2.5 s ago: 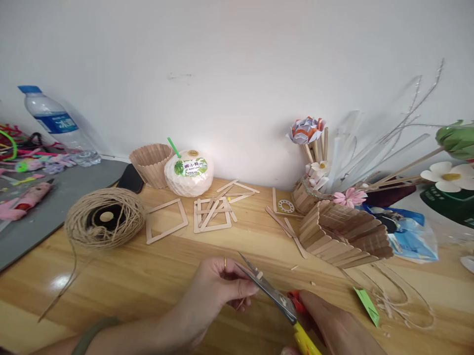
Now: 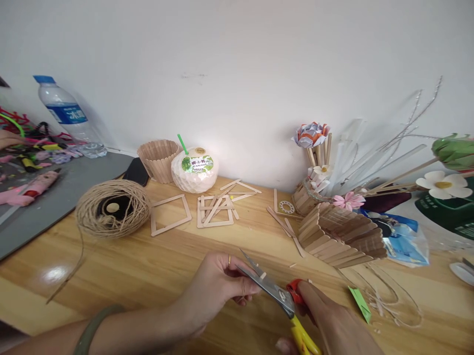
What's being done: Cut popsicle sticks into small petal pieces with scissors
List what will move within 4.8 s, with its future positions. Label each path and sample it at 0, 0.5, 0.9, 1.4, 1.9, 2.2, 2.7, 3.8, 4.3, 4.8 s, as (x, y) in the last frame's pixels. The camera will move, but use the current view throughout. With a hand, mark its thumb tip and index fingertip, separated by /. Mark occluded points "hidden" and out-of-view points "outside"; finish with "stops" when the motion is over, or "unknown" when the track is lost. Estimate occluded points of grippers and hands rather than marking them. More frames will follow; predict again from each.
scissors with red and yellow handles: hidden hidden hidden (384, 270) (387, 270) (383, 265) (390, 267) (360, 266) (293, 260) (293, 258)
small wooden petal piece: (263, 275) (260, 245) (259, 227) (258, 227) (258, 227) (258, 227) (260, 231) hidden hidden hidden
left hand: (268, 286)/(261, 290) (269, 301)/(259, 297) (240, 231)/(244, 235) (254, 224)/(252, 234) (251, 221)/(252, 226) (257, 226)/(257, 224) (257, 229)/(257, 233) (240, 268)/(239, 270) (236, 258)/(237, 262) (236, 260)/(238, 263)

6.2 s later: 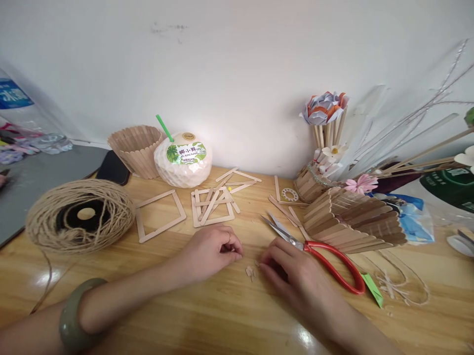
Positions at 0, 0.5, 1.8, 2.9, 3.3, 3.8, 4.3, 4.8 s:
left hand: (237, 254)/(242, 257) (237, 256)/(242, 258) (251, 264)/(238, 269) unknown
right hand: (265, 262)/(262, 272) (263, 263)/(255, 269) (272, 280)/(260, 277) (268, 273)/(257, 271) (264, 268)/(255, 267) (262, 263)/(256, 268) (263, 265)/(255, 270) (263, 267)/(253, 270)

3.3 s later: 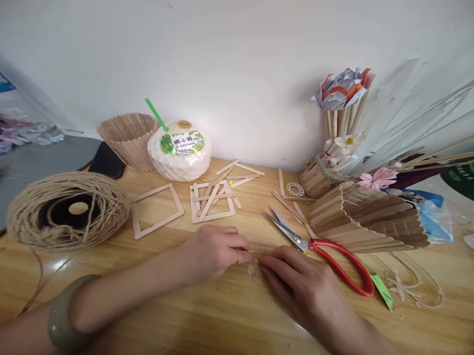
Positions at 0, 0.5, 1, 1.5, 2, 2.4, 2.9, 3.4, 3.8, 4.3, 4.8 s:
left hand: (246, 253)/(252, 260) (247, 253)/(253, 260) (251, 263)/(245, 264) (252, 267)/(251, 267) (251, 259)/(249, 260) (255, 263)/(250, 264) (250, 261)/(249, 264) (260, 280)/(252, 277) (258, 276)/(251, 279) (256, 274)/(251, 276) (247, 250)/(248, 255)
right hand: (267, 268)/(257, 267) (264, 262)/(257, 267) (266, 265)/(257, 269) (265, 266)/(254, 269) (267, 265)/(257, 270) (264, 265)/(253, 267) (266, 269)/(254, 271) (264, 276)/(262, 285) (264, 272)/(262, 280) (272, 272)/(269, 282) (266, 274)/(261, 277)

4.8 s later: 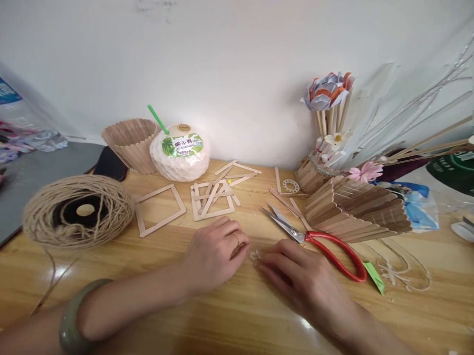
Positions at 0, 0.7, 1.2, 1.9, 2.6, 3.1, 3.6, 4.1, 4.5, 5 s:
left hand: (247, 243)/(248, 248) (246, 241)/(248, 246) (247, 243)/(248, 247) (248, 248)/(248, 255) (249, 250)/(250, 257) (248, 250)/(251, 255) (250, 253)/(253, 257) (243, 234)/(252, 226) (223, 202)/(221, 201) (290, 336)/(274, 331)
right hand: (264, 264)/(260, 267) (266, 263)/(258, 268) (266, 267)/(259, 272) (259, 266)/(262, 276) (268, 261)/(263, 268) (267, 259)/(262, 265) (268, 260)/(262, 267) (294, 238)/(287, 241) (321, 230)/(314, 232) (277, 354)/outside

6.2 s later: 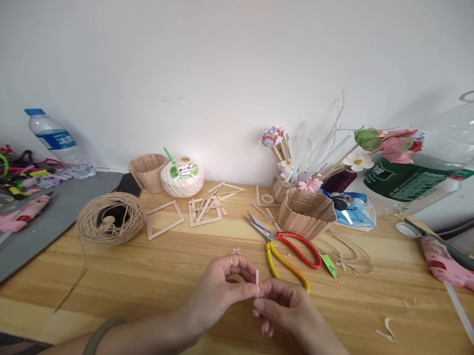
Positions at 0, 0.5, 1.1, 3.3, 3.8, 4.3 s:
scissors with red and yellow handles: (274, 240) (274, 240) (274, 240) hidden (345, 239) (386, 229)
thin wooden strip: (257, 282) (254, 299) (248, 292) hidden (211, 240) (233, 235)
left hand: (263, 288)/(255, 280) (267, 273)/(257, 280) (265, 270)/(252, 276) (216, 285)/(222, 288) (207, 243)/(212, 244) (235, 228)/(232, 228)
right hand: (251, 298)/(252, 306) (278, 294)/(270, 296) (314, 270)/(302, 267) unknown

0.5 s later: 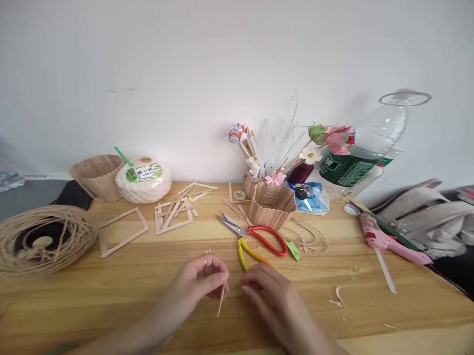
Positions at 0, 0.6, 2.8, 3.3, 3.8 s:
scissors with red and yellow handles: (245, 234) (245, 234) hidden (300, 226) (330, 212)
thin wooden strip: (221, 299) (216, 293) hidden (179, 245) (202, 236)
left hand: (233, 270)/(225, 278) (232, 267)/(222, 275) (184, 293)/(191, 294) (174, 249)/(180, 249) (203, 228)/(201, 229)
right hand: (247, 287)/(239, 291) (279, 257)/(269, 256) unknown

